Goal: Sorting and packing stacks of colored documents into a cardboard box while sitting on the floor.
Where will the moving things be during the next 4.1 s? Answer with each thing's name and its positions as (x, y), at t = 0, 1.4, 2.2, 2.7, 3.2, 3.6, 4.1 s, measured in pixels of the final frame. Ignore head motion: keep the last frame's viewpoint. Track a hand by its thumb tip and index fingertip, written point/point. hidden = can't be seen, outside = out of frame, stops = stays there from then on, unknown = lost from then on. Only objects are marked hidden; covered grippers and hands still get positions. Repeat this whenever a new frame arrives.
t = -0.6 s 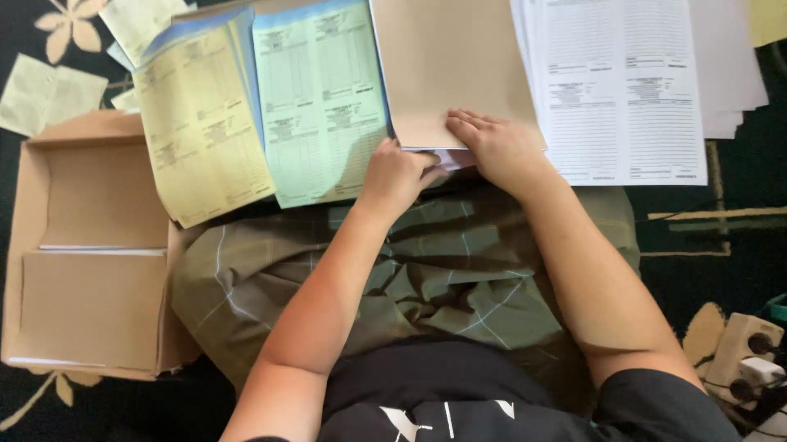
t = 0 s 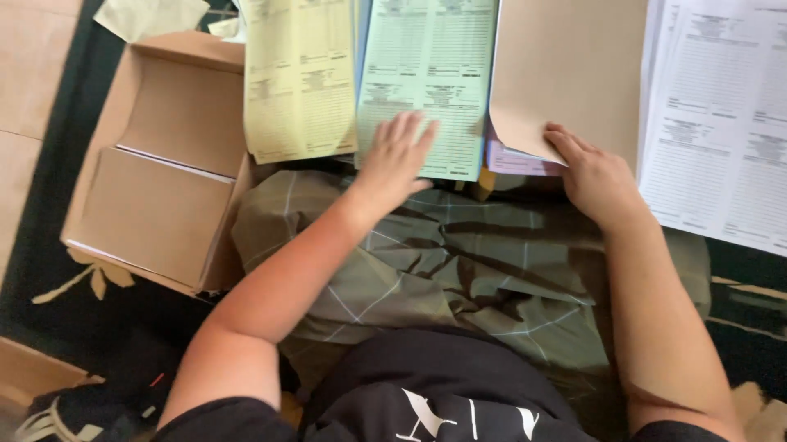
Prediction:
brown-covered stack of forms: (569, 71) (388, 74) (378, 68) (257, 45) (263, 79) (264, 81) (249, 69)
left hand: (425, 187)/(437, 125) (365, 161)/(359, 171) (362, 138)/(360, 145) (270, 155)/(258, 135) (251, 151)/(241, 167) (251, 156)/(246, 164) (231, 143)/(235, 128)
right hand: (564, 167)/(547, 135) (397, 175)/(382, 131) (401, 152)/(387, 129) (298, 92)/(279, 78) (298, 161)/(273, 127) (300, 159)/(274, 127) (277, 139)/(267, 125)

